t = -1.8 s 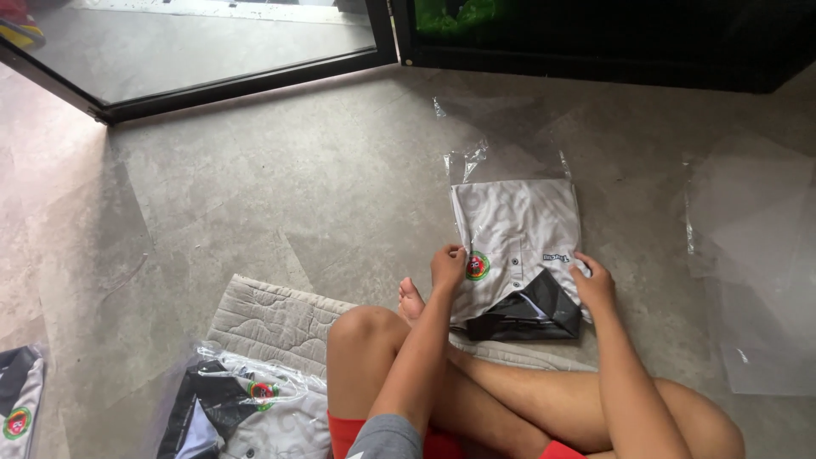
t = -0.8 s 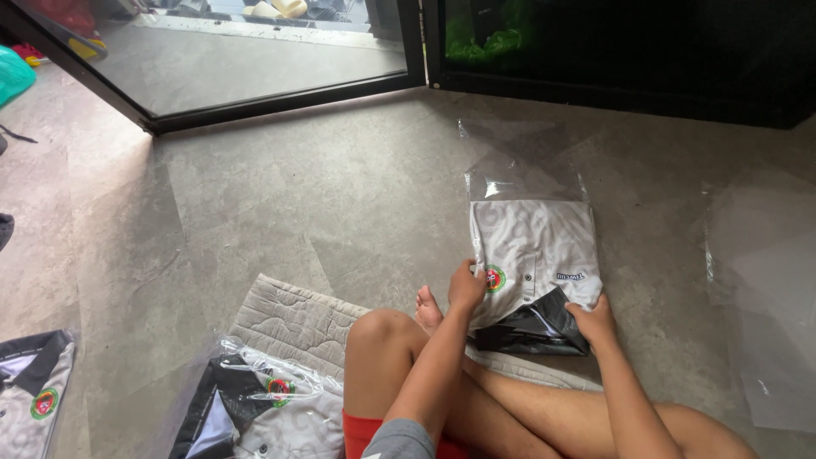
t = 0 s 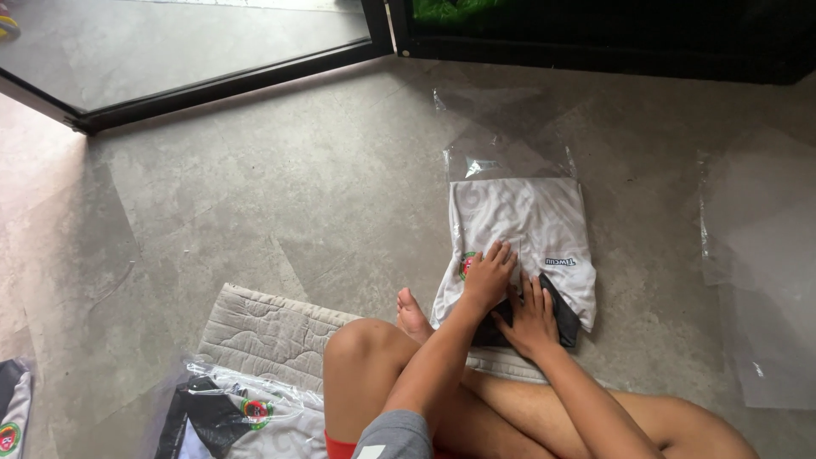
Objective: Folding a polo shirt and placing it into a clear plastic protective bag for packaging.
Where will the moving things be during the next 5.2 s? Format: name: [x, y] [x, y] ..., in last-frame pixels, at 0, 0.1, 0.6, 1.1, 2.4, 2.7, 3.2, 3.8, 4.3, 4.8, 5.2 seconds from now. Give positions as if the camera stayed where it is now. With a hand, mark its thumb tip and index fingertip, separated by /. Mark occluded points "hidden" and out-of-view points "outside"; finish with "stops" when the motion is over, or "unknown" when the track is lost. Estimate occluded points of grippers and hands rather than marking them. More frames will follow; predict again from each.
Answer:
folded white polo shirt with black collar: [516, 258] [515, 255] [518, 248] [516, 227] [525, 230] [522, 234] [524, 247] [534, 269] [534, 276] [537, 261] [533, 251]
clear plastic bag: [510, 179] [509, 175] [515, 175] [514, 163] [519, 174] [516, 177] [522, 190] [537, 207] [541, 214] [539, 196] [535, 189]
left hand: [508, 270]/[516, 253] [507, 268]/[514, 255] [512, 267]/[517, 258] [512, 257]/[518, 248] [471, 253]/[448, 243] [469, 249]/[457, 242] [473, 257]/[461, 253] [477, 271]/[460, 265] [550, 294]/[559, 265] [563, 297]/[569, 277] [560, 305]/[569, 274]
right hand: [494, 315]/[509, 285] [493, 314]/[508, 283] [493, 308]/[510, 280] [499, 292]/[513, 261] [577, 265]/[599, 260] [574, 251]/[595, 252] [581, 271]/[596, 270] [544, 318]/[579, 294] [510, 344]/[533, 313] [517, 336]/[538, 302] [519, 329]/[534, 299]

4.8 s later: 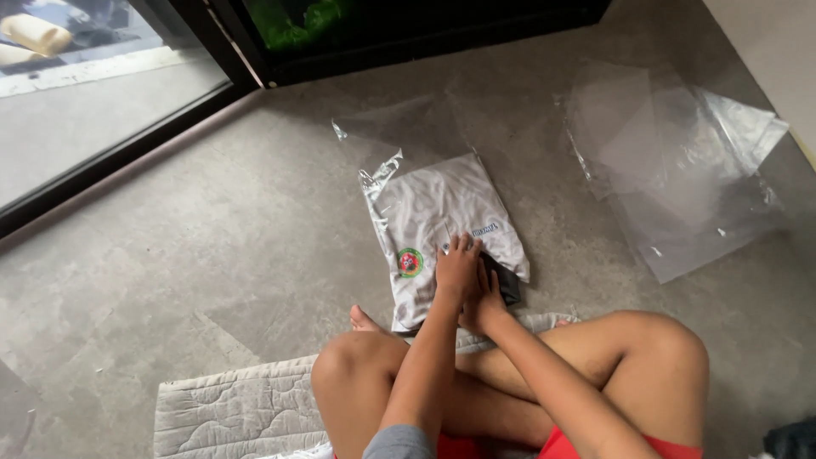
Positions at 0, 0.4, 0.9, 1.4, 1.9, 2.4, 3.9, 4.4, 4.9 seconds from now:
folded white polo shirt with black collar: [446, 238] [440, 230] [438, 214] [431, 204] [427, 191] [416, 189] [419, 181] [409, 165] [400, 153]
clear plastic bag: [426, 181] [421, 176] [422, 170] [416, 172] [414, 168] [409, 174] [410, 166] [404, 159] [398, 155]
left hand: [480, 260]/[479, 241] [481, 267]/[478, 238] [478, 258]/[481, 236] [445, 253]/[440, 243] [425, 256]/[420, 255] [408, 260]/[382, 262] [434, 240]/[434, 237] [430, 233]/[432, 230] [426, 228]/[424, 222]
right hand: [456, 311]/[462, 274] [456, 304]/[459, 272] [463, 278]/[460, 247] [451, 278]/[446, 242] [429, 257]/[434, 222] [431, 255]/[436, 224] [435, 263]/[428, 227] [422, 241]/[417, 206] [405, 214]/[404, 181]

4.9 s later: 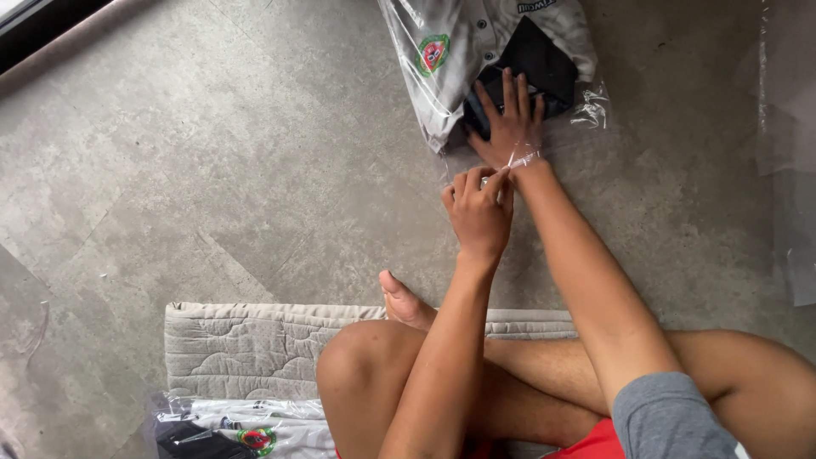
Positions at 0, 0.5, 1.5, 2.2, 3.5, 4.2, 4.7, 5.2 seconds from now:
folded white polo shirt with black collar: [487, 38] [490, 50] [494, 51] [493, 59] [491, 50] [541, 172] [590, 162] [557, 156]
clear plastic bag: [488, 48] [490, 50] [494, 57] [493, 64] [490, 61] [538, 181] [588, 172] [575, 188]
left hand: [505, 180]/[505, 170] [442, 179]/[420, 164] [444, 188]/[443, 194] [431, 190]/[431, 183] [434, 181]/[428, 191] [466, 266]/[449, 245] [531, 276]/[538, 254] [543, 272]/[538, 271]
right hand: [468, 133]/[479, 83] [514, 190]/[530, 140] [480, 156]/[493, 127] [607, 146]/[610, 148] [610, 150]/[611, 146] [626, 257]/[626, 245] [553, 312]/[558, 302] [519, 271]/[535, 228]

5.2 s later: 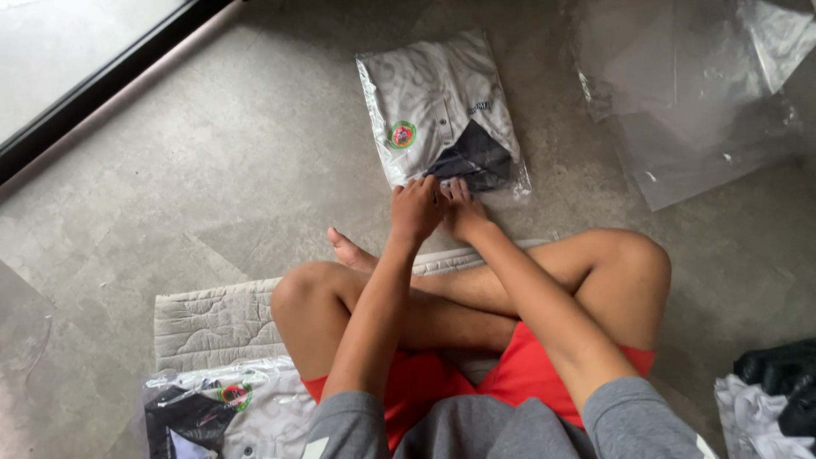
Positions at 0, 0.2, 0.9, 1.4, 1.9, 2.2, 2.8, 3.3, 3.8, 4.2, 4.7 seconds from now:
folded white polo shirt with black collar: [437, 115] [432, 113] [432, 108] [424, 93] [437, 113] [447, 120] [463, 146] [466, 141] [472, 116] [461, 156] [460, 128]
clear plastic bag: [440, 121] [432, 119] [426, 112] [427, 101] [439, 121] [446, 129] [457, 155] [464, 147] [470, 125] [459, 164] [460, 138]
left hand: [438, 193]/[434, 192] [438, 197]/[432, 192] [440, 197]/[431, 192] [410, 164]/[403, 159] [417, 184]/[392, 180] [410, 187]/[389, 178] [541, 167]/[494, 171] [494, 149]/[481, 150] [410, 160]/[405, 171] [405, 208]/[391, 210] [415, 200]/[392, 190]
right hand: [440, 217]/[445, 181] [431, 197]/[432, 161] [422, 176]/[428, 154] [418, 242]/[432, 232] [514, 158]/[528, 148] [505, 172]/[513, 166] [494, 190]/[494, 186] [512, 167]/[507, 183] [538, 145]/[536, 153] [502, 201]/[532, 186] [511, 176]/[532, 152]

